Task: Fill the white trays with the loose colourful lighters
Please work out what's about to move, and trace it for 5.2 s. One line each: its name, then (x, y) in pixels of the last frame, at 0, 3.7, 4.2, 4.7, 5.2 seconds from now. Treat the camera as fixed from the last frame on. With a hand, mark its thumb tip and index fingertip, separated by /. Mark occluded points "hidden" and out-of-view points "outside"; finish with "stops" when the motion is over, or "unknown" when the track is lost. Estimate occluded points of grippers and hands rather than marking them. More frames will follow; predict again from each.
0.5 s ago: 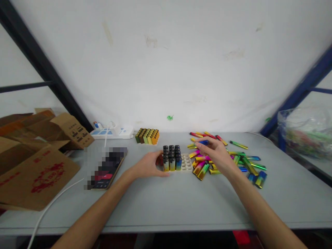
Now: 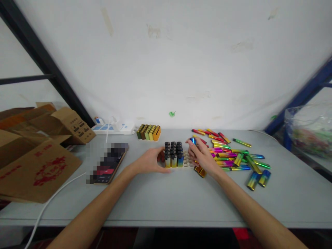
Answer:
blue and gold gradient lighter: (193, 141) (184, 146) stops
blue and gold gradient lighter: (239, 159) (244, 154) (193, 137) (196, 149) (197, 145)
right hand: (189, 141)/(188, 146) (244, 152)/(239, 150) (193, 137)/(191, 138) (193, 140)/(197, 157) (197, 137)/(189, 146)

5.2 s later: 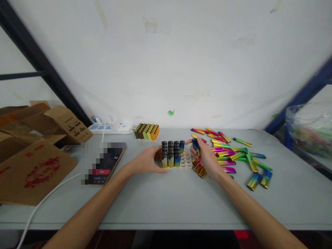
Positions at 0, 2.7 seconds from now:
blue and gold gradient lighter: (196, 145) (182, 149)
right hand: (196, 136)/(188, 146) (221, 147)/(218, 138)

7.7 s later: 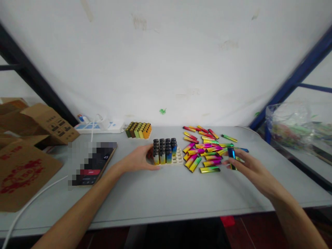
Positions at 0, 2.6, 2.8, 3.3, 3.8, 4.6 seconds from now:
blue and gold gradient lighter: (232, 158) (177, 150) stops
blue and gold gradient lighter: (243, 149) (243, 149) (243, 149) (243, 149) (243, 149) (220, 132)
right hand: (230, 159)/(228, 156) (174, 147)/(182, 149) (172, 152)/(179, 151) (181, 152)/(185, 153) (242, 147)/(240, 146) (221, 124)/(217, 128)

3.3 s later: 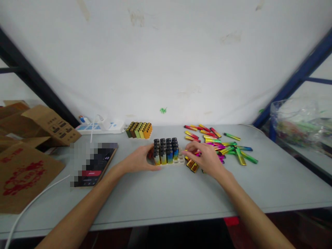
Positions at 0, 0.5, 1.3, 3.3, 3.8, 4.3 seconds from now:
blue and gold gradient lighter: (245, 148) (245, 148) (222, 131) (178, 154) stops
right hand: (182, 152)/(186, 152) (245, 146)/(243, 145) (223, 122)/(219, 127) (175, 154)/(182, 153) (174, 157)/(180, 156) (174, 157)/(181, 156)

